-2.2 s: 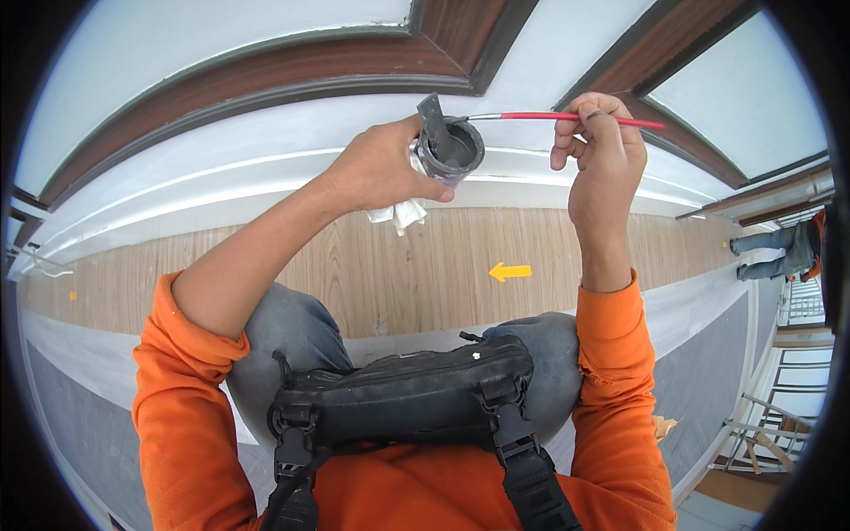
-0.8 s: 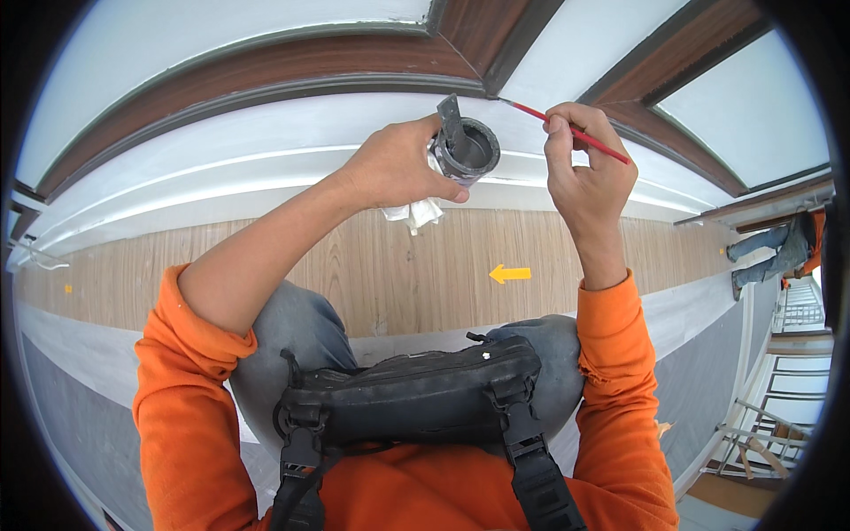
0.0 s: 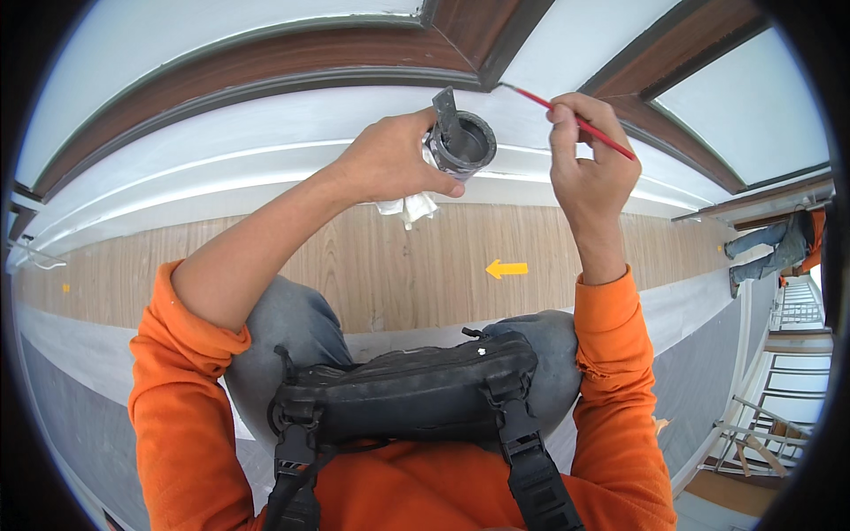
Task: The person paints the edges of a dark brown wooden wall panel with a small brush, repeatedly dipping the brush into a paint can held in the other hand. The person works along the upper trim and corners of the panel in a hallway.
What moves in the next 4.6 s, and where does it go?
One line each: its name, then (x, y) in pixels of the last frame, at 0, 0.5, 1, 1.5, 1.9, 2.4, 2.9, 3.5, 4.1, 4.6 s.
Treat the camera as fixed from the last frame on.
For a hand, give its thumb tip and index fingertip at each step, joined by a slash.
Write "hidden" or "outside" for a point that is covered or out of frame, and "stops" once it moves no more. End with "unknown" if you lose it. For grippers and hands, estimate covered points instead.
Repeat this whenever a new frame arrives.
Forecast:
small red-handled paintbrush: (568, 115) (565, 119) (563, 118) (546, 117) (560, 115) (562, 120) (561, 122) (555, 118) (551, 130) (552, 129)
right hand: (558, 113)/(557, 105) (555, 113)/(556, 105) (546, 115)/(546, 108) (536, 115)/(535, 104) (544, 111)/(546, 103) (545, 115)/(545, 106) (548, 118)/(547, 111) (551, 113)/(554, 104) (541, 123)/(541, 114) (536, 125)/(534, 114)

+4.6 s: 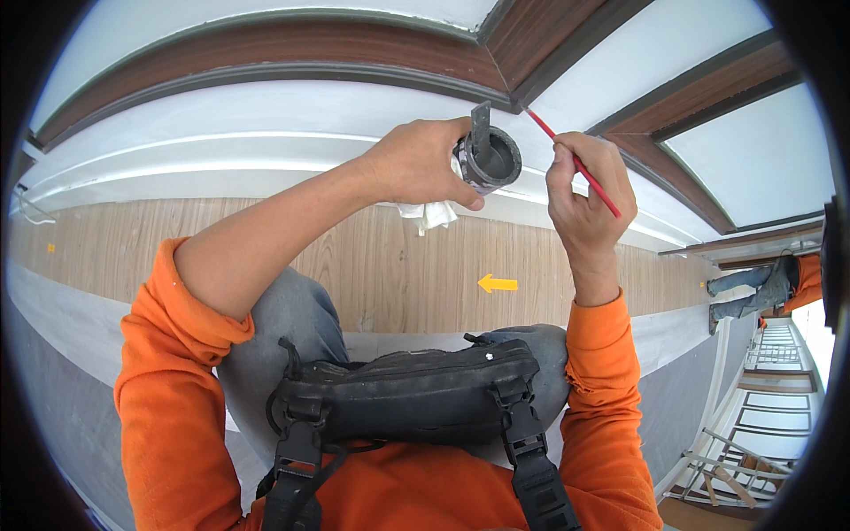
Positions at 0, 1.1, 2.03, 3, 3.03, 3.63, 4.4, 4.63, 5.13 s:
small can of gray paint with stirrer and white rag: (486, 161) (479, 169) (461, 183) (456, 177) (456, 178) (445, 236) hidden hidden hidden
small red-handled paintbrush: (574, 158) (572, 153) (603, 147) (626, 209) (628, 210) (578, 330) outside outside outside
left hand: (469, 210)/(462, 148) (464, 214)/(458, 158) (452, 226)/(445, 171) (450, 217)/(447, 169) (451, 216)/(447, 168) (463, 314)/(470, 201) unknown
right hand: (558, 151)/(561, 141) (552, 147)/(557, 140) (590, 136)/(595, 131) (615, 208)/(619, 198) (617, 210)/(622, 199) (569, 355)/(575, 336) outside outside outside

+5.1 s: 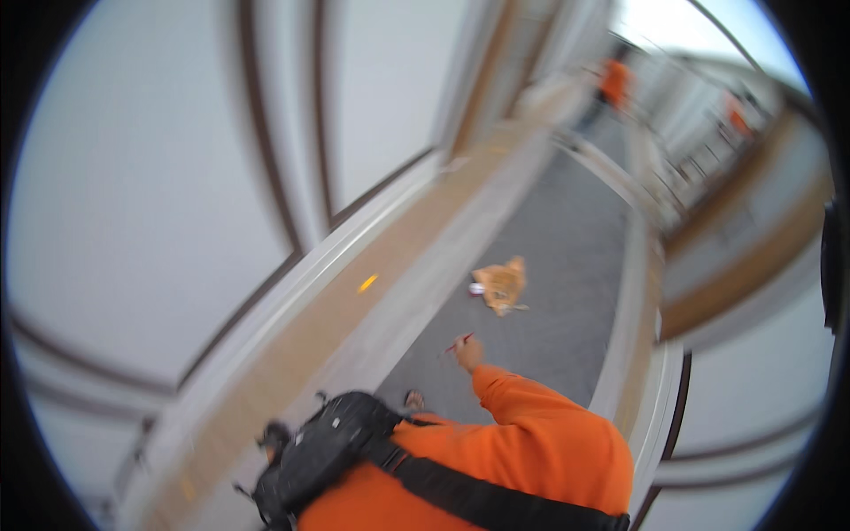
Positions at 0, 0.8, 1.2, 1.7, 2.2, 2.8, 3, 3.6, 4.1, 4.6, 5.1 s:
small can of gray paint with stirrer and white rag: (275, 437) (236, 490) (243, 463) (297, 485) (358, 469) (320, 447) (319, 448) (326, 446) (316, 437) (305, 420) (296, 421)
small red-handled paintbrush: (456, 345) (256, 368) (273, 360) (314, 433) (391, 433) (336, 443) (336, 451) (333, 452) (334, 431) (328, 407) (324, 406)
left hand: (307, 417)/(278, 396) (250, 485)/(224, 483) (264, 463)/(234, 450) (314, 491)/(297, 469) (364, 482)/(362, 460) (332, 459)/(314, 446) (330, 460)/(311, 446) (335, 457)/(319, 441) (328, 449)/(309, 436) (319, 430)/(300, 418) (313, 428)/(294, 418)
right hand: (457, 337)/(459, 344) (260, 358)/(259, 363) (278, 344)/(276, 352) (319, 433)/(317, 429) (395, 428)/(389, 432) (342, 440)/(339, 439) (338, 449)/(336, 447) (329, 452)/(331, 450) (341, 427)/(336, 427) (343, 406)/(335, 403) (334, 400)/(328, 401)

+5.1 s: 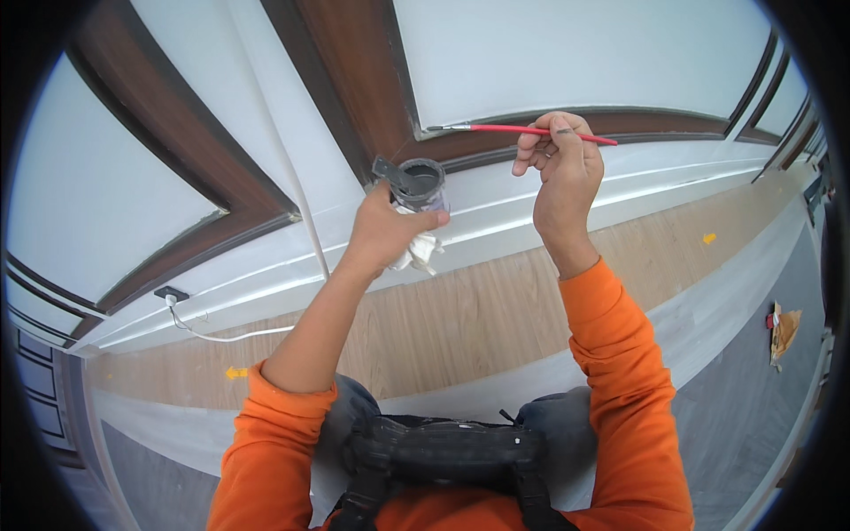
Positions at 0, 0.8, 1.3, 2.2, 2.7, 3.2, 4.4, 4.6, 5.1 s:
small can of gray paint with stirrer and white rag: (418, 190) (429, 190) (429, 190) (432, 191) (425, 217) (430, 234) (436, 237) (436, 236) (430, 229)
small red-handled paintbrush: (523, 130) (515, 147) (502, 155) (513, 138) (528, 125) (514, 151) (521, 146) (520, 147) (519, 156)
left hand: (443, 221)/(416, 191) (453, 222)/(425, 192) (452, 223)/(427, 193) (457, 223)/(430, 196) (456, 249)/(422, 220) (455, 269)/(425, 240) (458, 275)/(431, 238) (457, 274)/(428, 239) (454, 263)/(422, 235)
right hand: (560, 120)/(540, 122) (533, 140)/(520, 138) (499, 153)/(494, 152) (521, 129)/(507, 130) (548, 111)/(534, 114) (519, 144)/(509, 143) (518, 139)/(511, 138) (514, 140)/(509, 139) (507, 152)/(505, 149)

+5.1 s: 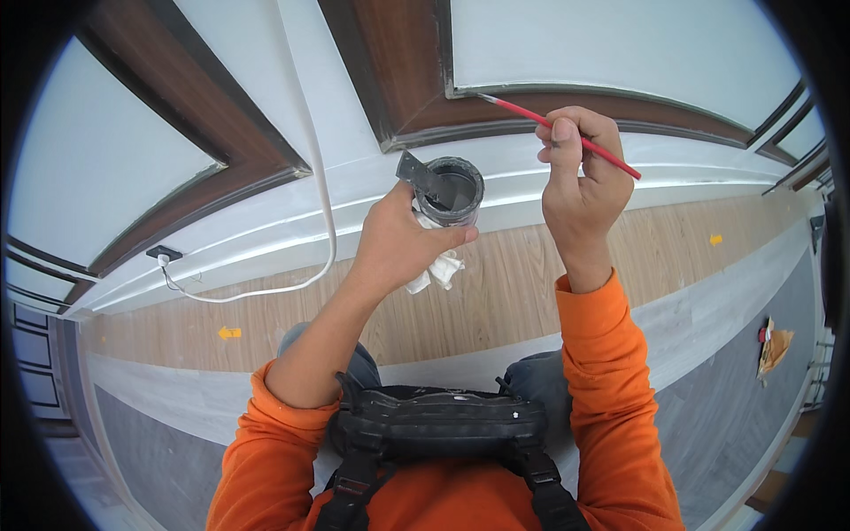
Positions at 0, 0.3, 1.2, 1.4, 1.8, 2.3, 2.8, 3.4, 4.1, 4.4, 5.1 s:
small can of gray paint with stirrer and white rag: (448, 194) (441, 185) (445, 162) (447, 150) (448, 149) (445, 156) (446, 162) (437, 169) (441, 173) (444, 173) (448, 173)
left hand: (471, 233)/(438, 199) (458, 224)/(427, 189) (464, 203)/(431, 165) (469, 187)/(437, 155) (472, 189)/(437, 155) (468, 197)/(434, 159) (470, 202)/(438, 163) (458, 205)/(429, 173) (463, 211)/(434, 175) stops
right hand: (549, 123)/(546, 120) (587, 122)/(565, 129) (588, 117)/(563, 122) (593, 116)/(569, 112) (584, 114)/(563, 109) (576, 112)/(559, 107) (577, 111)/(560, 106) (564, 108)/(548, 106) (539, 121)/(531, 116) (548, 113)/(540, 110) (565, 105)/(554, 101)

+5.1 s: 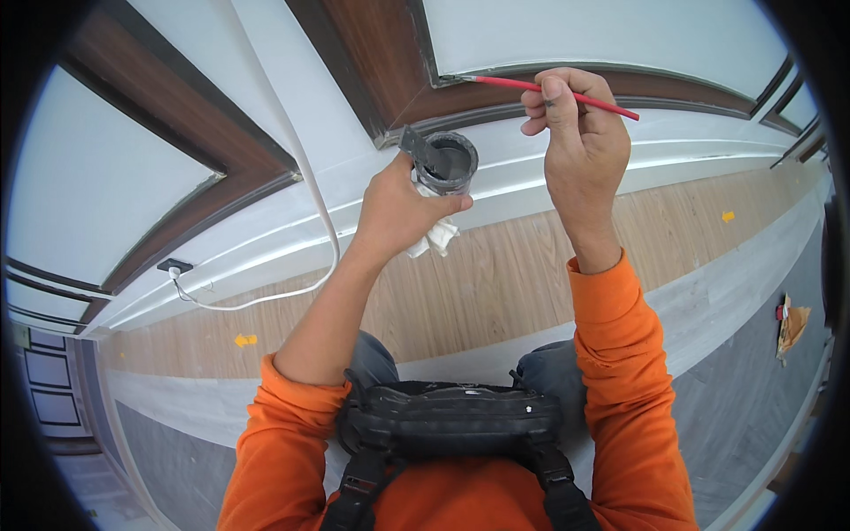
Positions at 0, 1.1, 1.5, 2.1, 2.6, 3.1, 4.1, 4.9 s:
small red-handled paintbrush: (549, 90) (547, 94) (550, 98) (541, 108) (549, 103) (563, 94) (581, 98) (518, 138)
right hand: (551, 81)/(540, 79) (543, 82)/(534, 81) (547, 90)/(538, 88) (539, 103)/(537, 98) (554, 98)/(551, 94) (568, 90)/(564, 88) (570, 97)/(567, 89) (515, 125)/(508, 134)

